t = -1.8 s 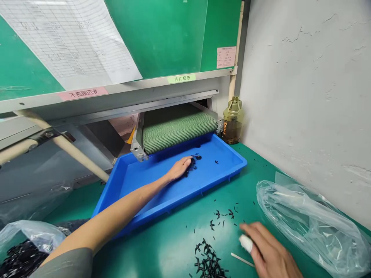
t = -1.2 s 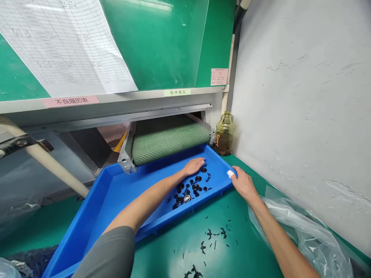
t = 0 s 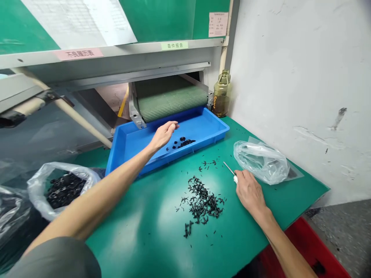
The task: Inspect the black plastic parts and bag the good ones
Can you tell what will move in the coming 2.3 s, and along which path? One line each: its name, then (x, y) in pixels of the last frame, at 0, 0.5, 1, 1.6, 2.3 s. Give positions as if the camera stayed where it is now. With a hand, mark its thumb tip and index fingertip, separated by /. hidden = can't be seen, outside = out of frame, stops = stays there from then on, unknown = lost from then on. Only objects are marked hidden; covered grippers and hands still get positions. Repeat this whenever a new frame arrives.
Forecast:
pile of black plastic scraps: (201, 202) (201, 202) (225, 191) (229, 197) (236, 197)
thin trimming tool: (231, 171) (302, 260) (254, 180) hidden hidden
left hand: (176, 126)/(180, 125) (191, 219)/(194, 193) (223, 181)/(221, 167) (233, 183)/(240, 180) (234, 192)/(232, 178)
right hand: (241, 180)/(234, 179) (313, 274)/(302, 256) (268, 193)/(261, 190) (270, 191)/(264, 183) unknown

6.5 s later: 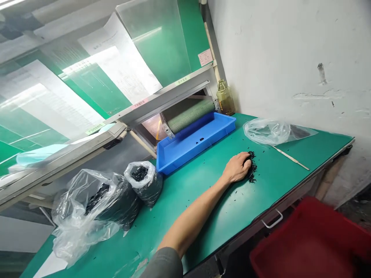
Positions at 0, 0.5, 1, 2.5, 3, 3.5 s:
red plastic tray: hidden (287, 263) (302, 275) hidden (339, 277) outside
pile of black plastic scraps: (252, 166) (254, 162) hidden outside stops
left hand: (251, 161)/(254, 156) (253, 161)/(257, 157) (305, 223)/(307, 207) (273, 184)/(275, 170) (311, 212)/(317, 195) (251, 164)/(247, 162)

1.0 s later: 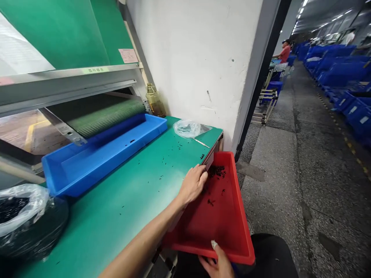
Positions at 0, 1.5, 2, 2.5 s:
red plastic tray: (213, 210) hidden (225, 199) (227, 203)
left hand: (207, 173)/(208, 167) (193, 161)/(194, 153) (210, 169)/(212, 160) (180, 153)/(177, 153)

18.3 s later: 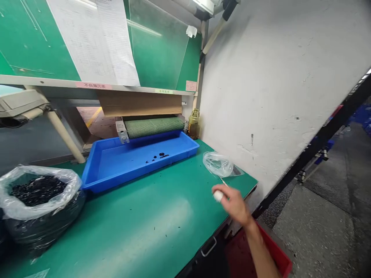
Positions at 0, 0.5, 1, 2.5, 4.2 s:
clear plastic bag with rolled rim: (219, 164) (225, 158) (147, 207) hidden outside
right hand: (218, 195)/(211, 192) (233, 151)/(231, 149) (166, 190)/(161, 176) unknown

